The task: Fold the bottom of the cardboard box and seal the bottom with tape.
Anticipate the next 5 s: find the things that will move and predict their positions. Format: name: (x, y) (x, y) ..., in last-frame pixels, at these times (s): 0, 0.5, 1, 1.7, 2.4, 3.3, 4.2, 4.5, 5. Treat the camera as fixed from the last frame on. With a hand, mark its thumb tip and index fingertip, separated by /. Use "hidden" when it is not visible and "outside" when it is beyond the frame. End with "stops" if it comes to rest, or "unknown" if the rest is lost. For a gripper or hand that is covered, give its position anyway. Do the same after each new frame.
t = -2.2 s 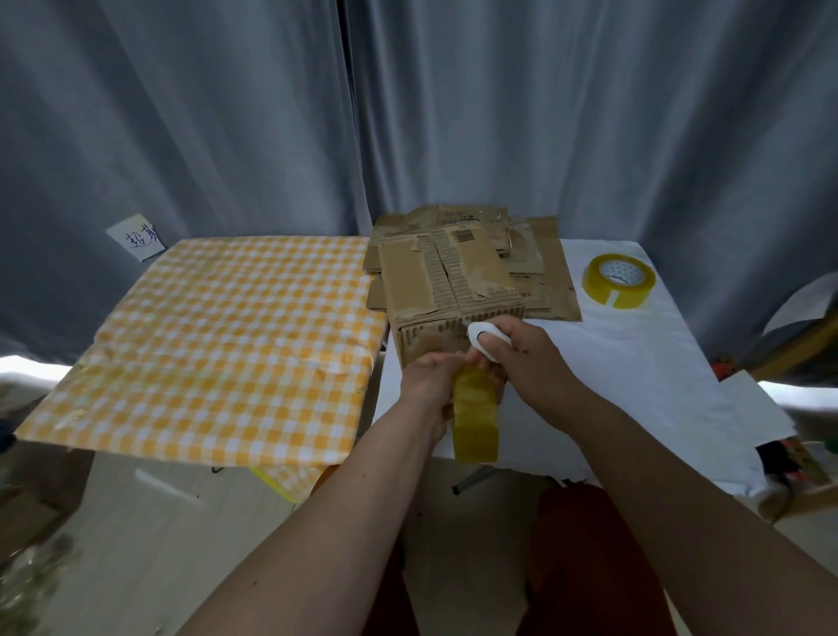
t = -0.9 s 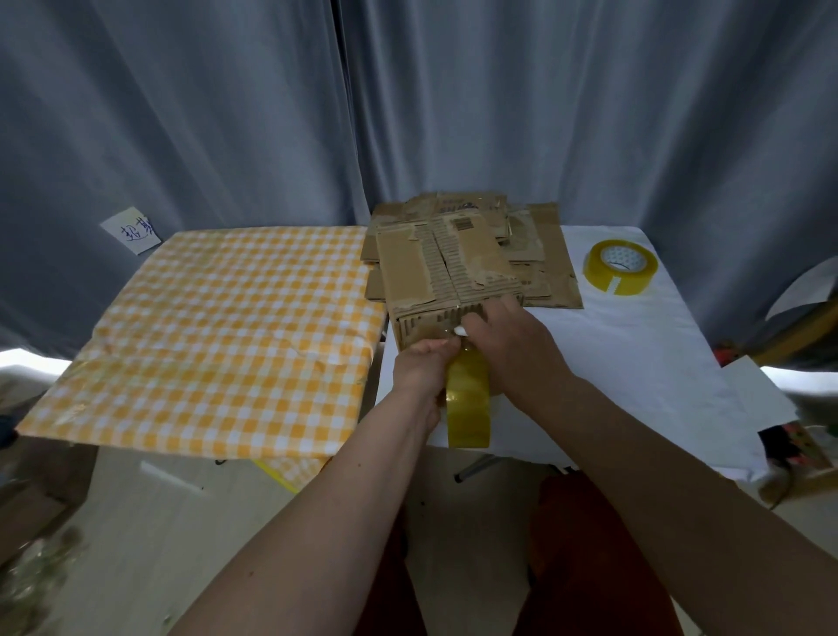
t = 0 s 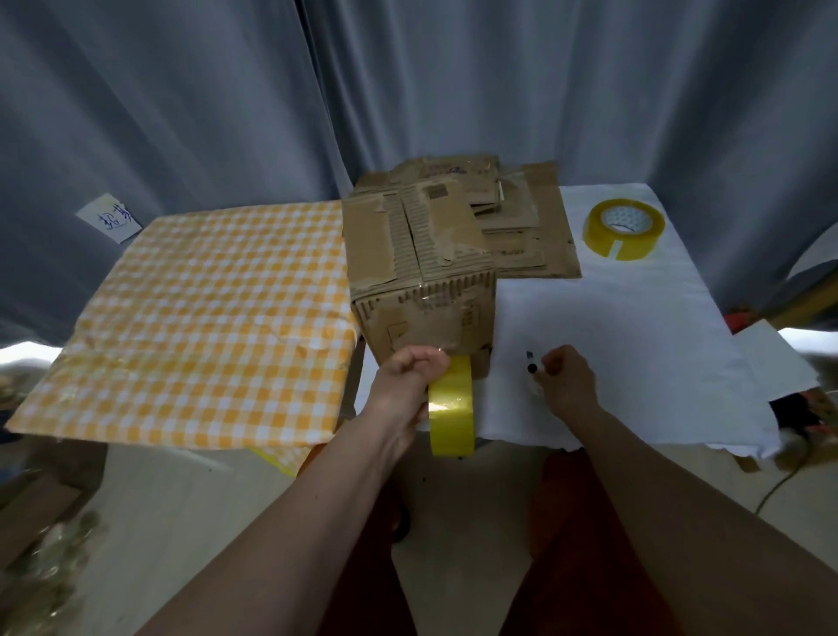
yellow tape roll: (450, 407) (474, 415) (468, 429) (494, 417) (545, 383) (601, 357) stops
left hand: (448, 358)/(445, 359) (469, 363)/(471, 364) (459, 368)/(465, 371) (490, 355)/(495, 341) (511, 344)/(519, 343) (434, 364)/(462, 331) (383, 308)/(412, 264) (423, 284)/(421, 277) (415, 305)/(407, 258)
right hand: (542, 371)/(547, 363) (483, 332)/(469, 326) (469, 359)/(457, 351) (495, 357)/(504, 334) (519, 377)/(533, 363) (545, 299)/(547, 286) (436, 297)/(440, 314) (438, 297)/(440, 309) (417, 289)/(438, 237)

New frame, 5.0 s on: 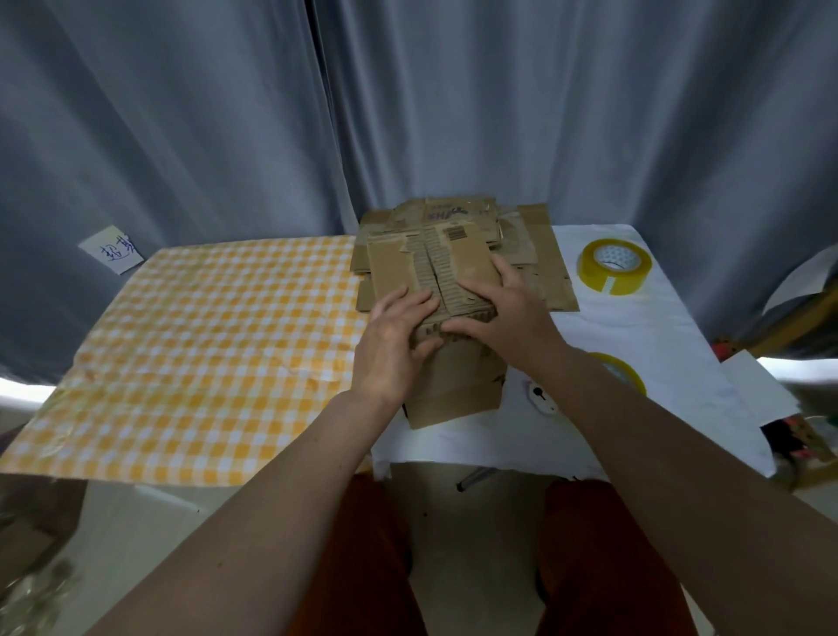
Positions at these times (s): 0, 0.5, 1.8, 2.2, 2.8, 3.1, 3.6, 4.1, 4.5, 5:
yellow tape roll: (613, 378) (613, 378) (613, 378) (613, 378) (613, 378) (609, 392) (614, 323) (594, 309) (567, 311) (590, 316)
left hand: (439, 338)/(430, 294) (447, 329)/(427, 303) (438, 341)/(399, 279) (437, 344)/(398, 292) (481, 382)/(473, 302) (480, 389)/(484, 305) (533, 348)/(520, 281) (522, 313)/(523, 318) (453, 299)/(459, 307) (414, 327)/(414, 340)
right hand: (442, 324)/(458, 275) (469, 332)/(483, 278) (412, 259)/(411, 229) (396, 228)/(410, 240) (580, 338)/(566, 319) (594, 421)/(589, 402) (599, 350)/(588, 323) (563, 323)/(555, 288) (509, 362)/(567, 223) (627, 308)/(638, 245)

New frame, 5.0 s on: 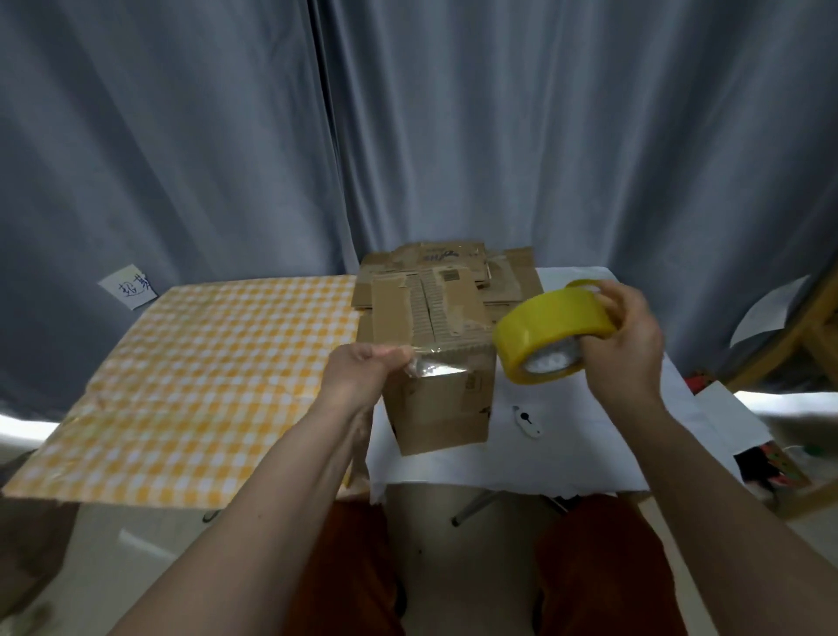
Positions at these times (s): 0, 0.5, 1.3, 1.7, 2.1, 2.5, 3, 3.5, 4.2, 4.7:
brown cardboard box: (433, 357) (433, 357) (433, 357) (433, 357) (429, 351) (430, 349) (437, 350) (442, 343) (425, 327) (428, 329)
yellow tape roll: (554, 336) (548, 347) (539, 336) (531, 349) (528, 351) (531, 355) (539, 389) (557, 395) (470, 416) (465, 417)
left hand: (411, 348)/(411, 358) (376, 363)/(373, 372) (357, 344)/(351, 364) (370, 359)/(368, 372) (368, 365)/(350, 317) (441, 363)/(449, 316) (449, 385)/(443, 322) (507, 359)/(465, 324) (424, 369)/(359, 327) (439, 391)/(381, 374)
right hand: (588, 332)/(595, 281) (579, 342)/(567, 295) (565, 335)/(557, 293) (558, 352)/(548, 313) (562, 350)/(548, 316) (563, 356)/(546, 316) (566, 381)/(547, 349) (570, 396)/(562, 357) (464, 423)/(465, 381) (453, 436)/(455, 390)

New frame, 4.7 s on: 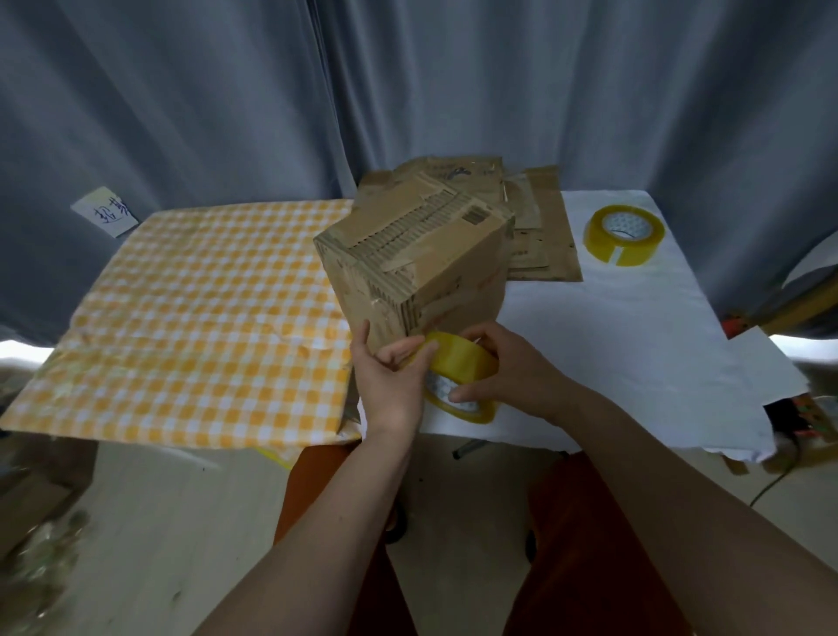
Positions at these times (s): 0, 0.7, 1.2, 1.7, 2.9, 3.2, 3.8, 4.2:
yellow tape roll: (460, 376) (460, 379) (454, 385) (445, 395) (519, 411) (517, 404) (500, 395) (574, 362)
small white box cutter: hidden (523, 341) (425, 329) (472, 305) hidden hidden hidden hidden
left hand: (433, 341)/(367, 319) (426, 340)/(412, 341) (422, 341)/(425, 342) (421, 350)/(420, 352) (498, 358)/(456, 288) (493, 355)/(463, 288) (487, 336)/(492, 336) (507, 358)/(516, 343)
right hand: (446, 395)/(452, 340) (522, 343)/(524, 343) (441, 327)/(432, 315) (478, 301)/(476, 295) (503, 331)/(507, 349) (513, 331)/(518, 351) (493, 359)/(528, 303) (568, 383)/(578, 389)

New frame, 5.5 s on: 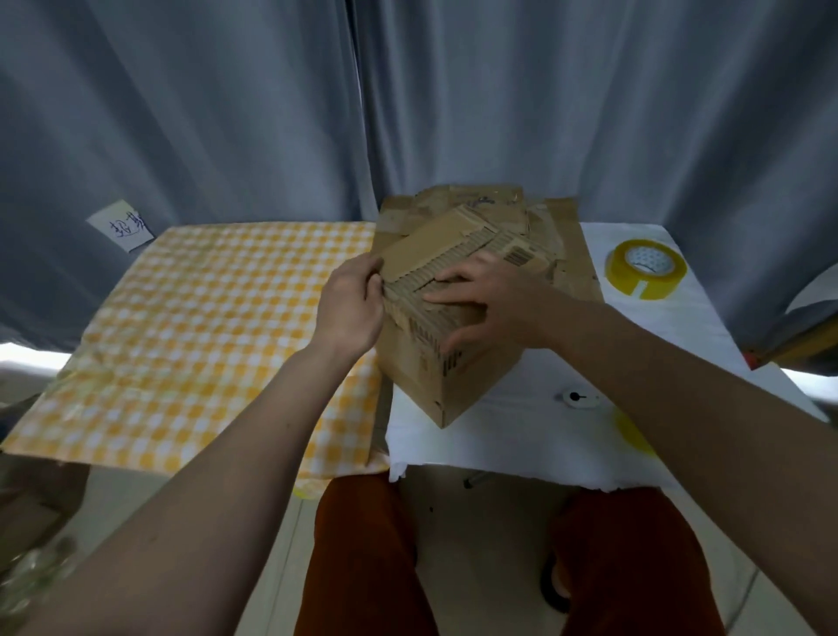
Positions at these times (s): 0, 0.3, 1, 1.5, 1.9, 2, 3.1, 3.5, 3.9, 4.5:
brown cardboard box: (458, 312) (453, 308) (445, 314) (450, 320) (443, 318) (442, 317) (442, 309) (446, 303) (460, 309) (465, 333)
left hand: (371, 274)/(384, 262) (355, 264)/(371, 247) (361, 286)/(361, 276) (440, 346)/(454, 279) (374, 311)/(381, 265) (340, 307)/(340, 276) (363, 289)/(330, 276) (435, 314)/(391, 304) (365, 239)/(390, 255) (441, 296)/(392, 276)
right hand: (437, 343)/(417, 285) (442, 346)/(434, 297) (427, 343)/(435, 293) (443, 352)/(446, 305) (445, 350)/(443, 303) (446, 351)/(444, 305) (446, 353)/(444, 299) (538, 239)/(519, 248) (518, 306)/(541, 335) (549, 275)/(547, 283)

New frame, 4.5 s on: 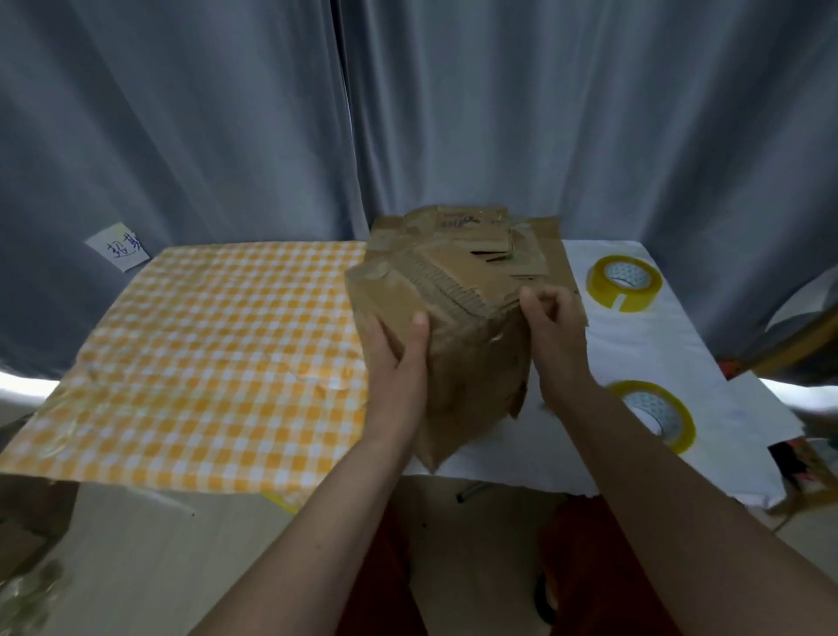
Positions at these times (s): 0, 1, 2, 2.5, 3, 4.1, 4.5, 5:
yellow tape roll: (651, 417) (651, 417) (602, 322) (550, 348) (534, 352) (584, 345) (597, 333) (587, 332)
left hand: (423, 308)/(379, 291) (506, 402)/(512, 331) (586, 342)/(550, 272) (496, 346)/(490, 346) (428, 331)/(423, 351) (387, 365)/(383, 384) (376, 339)/(375, 361) (381, 341)/(382, 348)
right hand: (525, 288)/(524, 296) (588, 379)/(592, 375) (606, 358)/(605, 330) (549, 361)/(537, 330) (513, 405)/(581, 282) (620, 352)/(617, 338) (646, 333)/(659, 297) (634, 328)/(646, 304)

